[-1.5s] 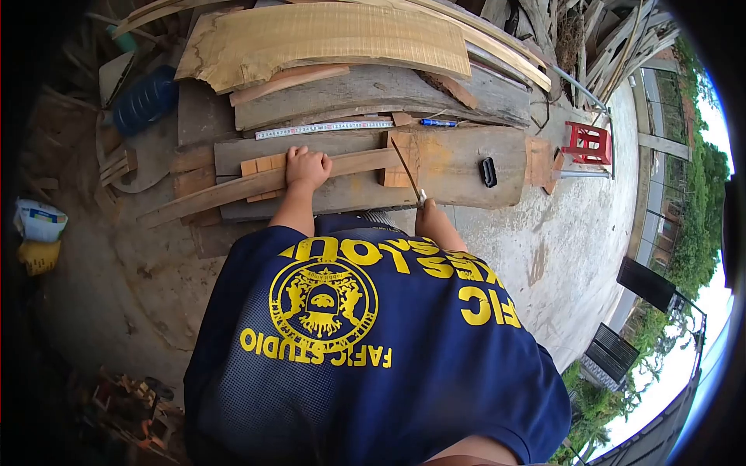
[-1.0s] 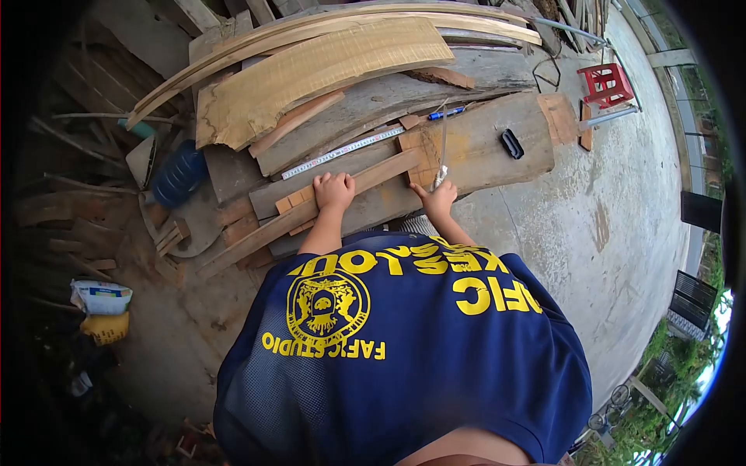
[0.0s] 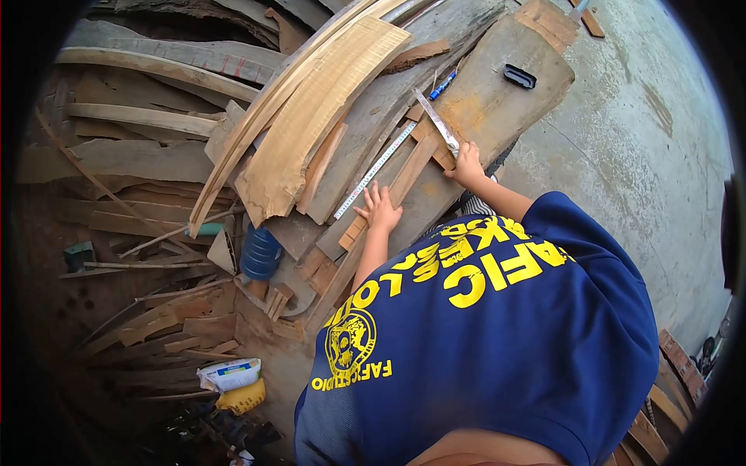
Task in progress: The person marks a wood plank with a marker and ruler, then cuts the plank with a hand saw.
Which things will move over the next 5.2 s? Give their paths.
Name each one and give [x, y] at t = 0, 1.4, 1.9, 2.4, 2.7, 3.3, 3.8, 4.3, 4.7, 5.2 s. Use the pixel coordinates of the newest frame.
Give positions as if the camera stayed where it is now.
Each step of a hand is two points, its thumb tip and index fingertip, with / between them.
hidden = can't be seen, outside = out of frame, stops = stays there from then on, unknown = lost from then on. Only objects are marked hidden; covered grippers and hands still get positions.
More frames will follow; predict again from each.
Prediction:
hand saw: [438, 125] [436, 127] [440, 131] [452, 151] [441, 142] [440, 149] stops
right hand: [446, 175]/[463, 143] [460, 168]/[463, 138] [457, 153]/[463, 138] [478, 174]/[484, 166] [467, 163]/[459, 144] [477, 163]/[454, 147] [477, 165]/[456, 149] [471, 166]/[452, 152] [474, 166]/[451, 152] [477, 166]/[454, 151]

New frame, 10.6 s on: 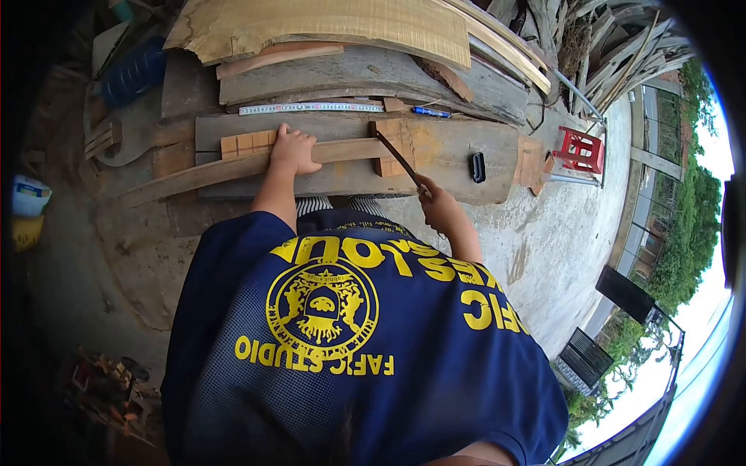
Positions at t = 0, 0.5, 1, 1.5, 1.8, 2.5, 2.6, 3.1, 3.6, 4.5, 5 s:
right hand: [424, 198]/[419, 178] [413, 196]/[410, 176] [413, 197]/[409, 176] [411, 190]/[406, 168] [416, 194]/[410, 173] [417, 195]/[410, 174] [418, 192]/[410, 172] [410, 184]/[405, 166] [410, 192]/[406, 173] [416, 199]/[413, 180] [413, 199]/[410, 179]

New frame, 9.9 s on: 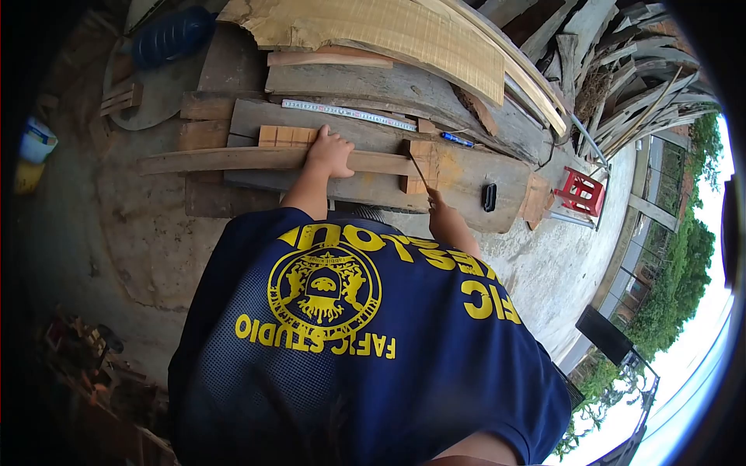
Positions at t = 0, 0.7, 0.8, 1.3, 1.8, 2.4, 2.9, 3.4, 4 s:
hand saw: [423, 179] [439, 194] [433, 190] [431, 192] [428, 188] [426, 187] [432, 193] stops
right hand: [434, 210]/[431, 189] [457, 233]/[457, 210] [443, 228]/[444, 206] [439, 228]/[440, 207] [436, 223]/[437, 201] [436, 220]/[435, 198] [439, 228]/[439, 207] stops

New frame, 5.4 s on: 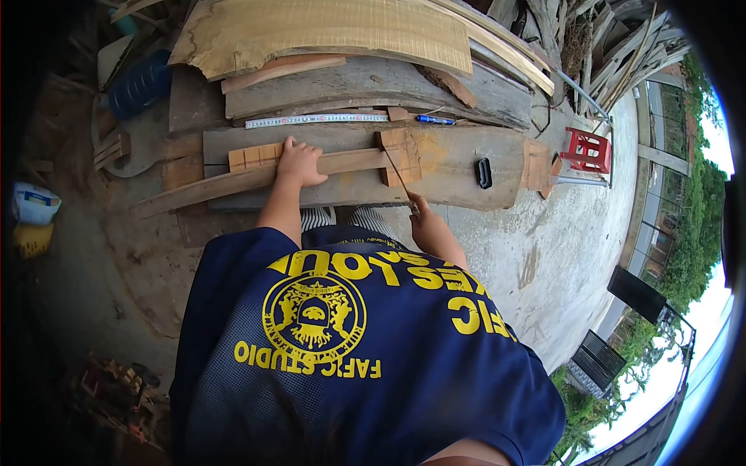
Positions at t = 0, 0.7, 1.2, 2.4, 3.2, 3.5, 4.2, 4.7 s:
hand saw: [402, 183] [404, 175] [404, 174] [422, 203] [422, 191] [422, 187] [421, 177] [408, 173]
long narrow wood plank: [263, 177] [265, 176] [265, 176] [264, 177] [276, 183] [283, 187] [277, 183] [266, 180]
left hand: [322, 177]/[315, 159] [323, 177]/[316, 158] [323, 176]/[316, 159] [323, 177]/[316, 158] [329, 179]/[318, 160] [322, 177]/[318, 168] [309, 169]/[311, 154] [305, 169]/[309, 141]
right hand: [414, 217]/[412, 195] [417, 210]/[415, 189] [418, 205]/[416, 183] [421, 242]/[434, 220] [411, 234]/[421, 229] [420, 227]/[426, 223] [428, 211]/[432, 208] [418, 205]/[423, 204]

